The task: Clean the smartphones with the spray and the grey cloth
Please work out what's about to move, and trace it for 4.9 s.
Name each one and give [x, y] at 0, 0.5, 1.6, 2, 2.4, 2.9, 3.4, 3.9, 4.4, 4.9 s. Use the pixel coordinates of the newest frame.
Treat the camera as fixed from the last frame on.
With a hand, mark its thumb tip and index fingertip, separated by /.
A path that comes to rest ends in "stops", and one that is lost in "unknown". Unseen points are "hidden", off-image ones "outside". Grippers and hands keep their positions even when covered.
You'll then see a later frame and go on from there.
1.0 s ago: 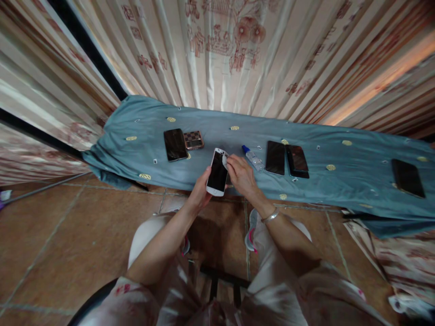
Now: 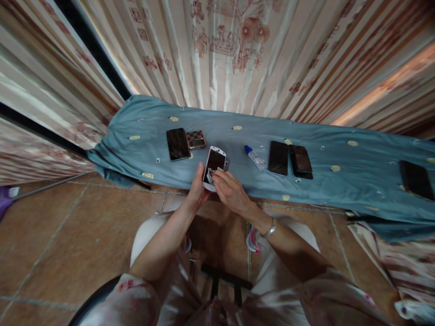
white smartphone: [215, 168] [223, 176] [210, 165] [212, 165] [218, 171] [219, 168] [224, 163] [224, 166] [224, 165] [220, 165]
small grey cloth: [211, 174] [223, 161] [212, 178] [217, 175] [226, 165] [223, 172] [227, 173] [232, 175] stops
left hand: [202, 163]/[217, 166] [214, 167]/[227, 169] [201, 160]/[211, 162] [202, 160]/[213, 161] [211, 165]/[220, 164] [217, 166]/[222, 163] [227, 175]/[219, 156] [211, 164]/[205, 153] [206, 168]/[234, 175] [205, 168]/[229, 174]
right hand: [216, 183]/[208, 179] [225, 169]/[218, 164] [215, 188]/[206, 186] [221, 181]/[214, 179] [229, 169]/[223, 167] [223, 170]/[220, 171] [224, 168]/[225, 169] [231, 164]/[234, 168] [234, 164]/[232, 164] [230, 164]/[229, 162]

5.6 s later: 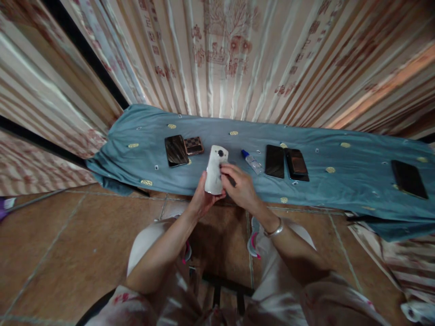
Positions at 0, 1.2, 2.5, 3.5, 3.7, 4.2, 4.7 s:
white smartphone: [216, 169] [221, 175] [217, 170] [223, 177] [219, 173] [210, 165] [205, 164]
small grey cloth: [222, 171] [232, 152] [221, 160] [223, 157] [216, 165] [207, 176] [211, 179]
left hand: [205, 172]/[222, 174] [214, 174]/[229, 180] [207, 172]/[221, 174] [217, 175]/[228, 180] [213, 176]/[223, 174] [202, 170]/[214, 172] [194, 167]/[213, 170]
right hand: [223, 175]/[216, 172] [232, 166]/[225, 154] [224, 177]/[216, 164] [227, 173]/[217, 161] [221, 179]/[212, 168] [214, 195]/[200, 184] [217, 197]/[204, 188]

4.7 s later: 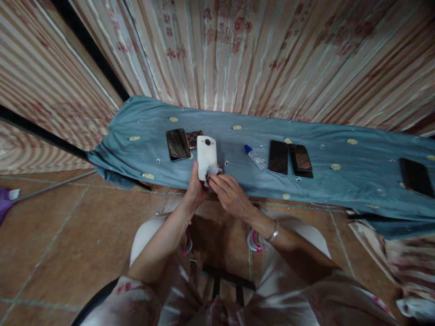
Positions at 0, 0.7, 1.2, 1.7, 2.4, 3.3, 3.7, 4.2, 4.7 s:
white smartphone: [207, 158] [218, 166] [226, 173] [227, 173] [225, 169] [226, 171] [228, 172] [224, 169] [229, 174]
small grey cloth: [213, 173] [221, 166] [230, 153] [231, 151] [239, 150] [241, 150] [240, 147] [219, 160] [237, 148]
left hand: [196, 161]/[215, 165] [209, 167]/[223, 167] [217, 172]/[231, 176] [221, 171]/[234, 180] [215, 169]/[234, 179] [218, 169]/[232, 179] [221, 172]/[234, 182] [218, 169]/[228, 175] [226, 173]/[234, 186]
right hand: [218, 192]/[206, 183] [226, 184]/[215, 171] [231, 172]/[223, 158] [234, 169]/[225, 154] [238, 164]/[232, 152] [238, 164]/[233, 152] [238, 164]/[232, 151] [227, 177]/[217, 164] [240, 164]/[232, 150]

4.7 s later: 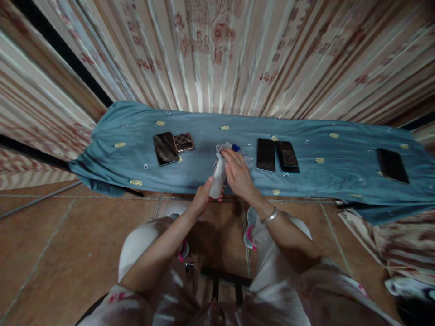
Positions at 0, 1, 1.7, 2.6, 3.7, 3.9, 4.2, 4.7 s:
white smartphone: [218, 176] [211, 167] [208, 164] [206, 171] [200, 169] [200, 169] [200, 169] [193, 166]
small grey cloth: [223, 149] [221, 164] [219, 167] [214, 169] [214, 176] [215, 175] [214, 175] [209, 183]
left hand: [214, 175]/[224, 187] [205, 168]/[218, 177] [204, 167]/[213, 172] [209, 173]/[210, 168] [205, 174]/[196, 160] [207, 176]/[196, 158] [209, 177]/[194, 157] [202, 172]/[189, 158]
right hand: [227, 165]/[219, 152] [222, 165]/[218, 163] [216, 168]/[215, 167] [212, 171]/[210, 171] [217, 171]/[216, 176] [217, 171]/[215, 176] [216, 172]/[214, 177] [213, 181]/[209, 180]

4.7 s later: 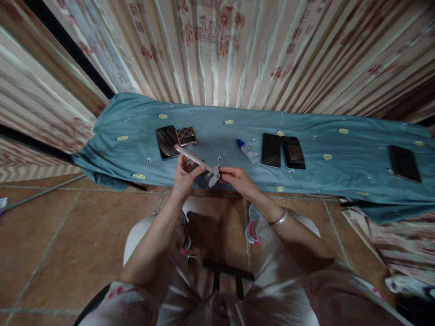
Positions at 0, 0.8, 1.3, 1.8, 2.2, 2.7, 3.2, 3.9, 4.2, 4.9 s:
white smartphone: [196, 160] [209, 165] [208, 164] [215, 171] [215, 172] [221, 176] [214, 169] [213, 168] [220, 173] [223, 175]
small grey cloth: [213, 177] [215, 169] [212, 174] [218, 168] [218, 171] [223, 163] [217, 170] [216, 166] [218, 157] [221, 152]
left hand: [206, 167]/[192, 152] [212, 168]/[213, 163] [207, 163]/[213, 169] [214, 167]/[217, 177] [217, 170]/[219, 170] [224, 176]/[223, 171] [214, 168]/[217, 169] [213, 169]/[217, 167] [220, 175]/[223, 170] [226, 180]/[228, 172]
right hand: [217, 176]/[212, 174] [218, 173]/[210, 168] [216, 176]/[207, 172] [222, 171]/[211, 164] [222, 172]/[211, 169] [227, 165]/[217, 160] [221, 173]/[210, 168] [220, 174]/[211, 166] [223, 170]/[214, 158] [226, 166]/[216, 154]

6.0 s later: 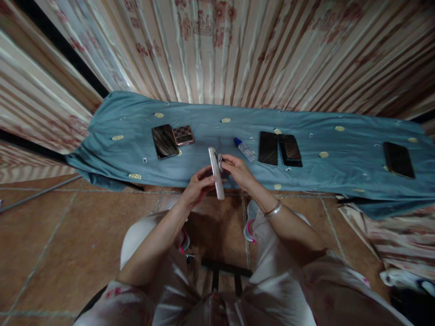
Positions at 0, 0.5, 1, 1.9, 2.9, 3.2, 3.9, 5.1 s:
white smartphone: [216, 173] [213, 174] [210, 173] [195, 162] [201, 164] [203, 166] [197, 159] [207, 169]
small grey cloth: [220, 162] [216, 165] [214, 169] [208, 177] [215, 177] [219, 164] [195, 181] [206, 163]
left hand: [217, 177]/[217, 168] [216, 179]/[215, 166] [211, 176]/[207, 157] [204, 166]/[194, 157] [191, 156]/[201, 158] [192, 159]/[203, 160] [186, 153]/[196, 159] [198, 161]/[205, 163]
right hand: [218, 164]/[214, 159] [214, 167]/[211, 164] [211, 171]/[210, 173] [211, 177]/[207, 171] [210, 174]/[210, 172] [218, 159]/[216, 159] [202, 187]/[187, 183] [212, 173]/[201, 161]

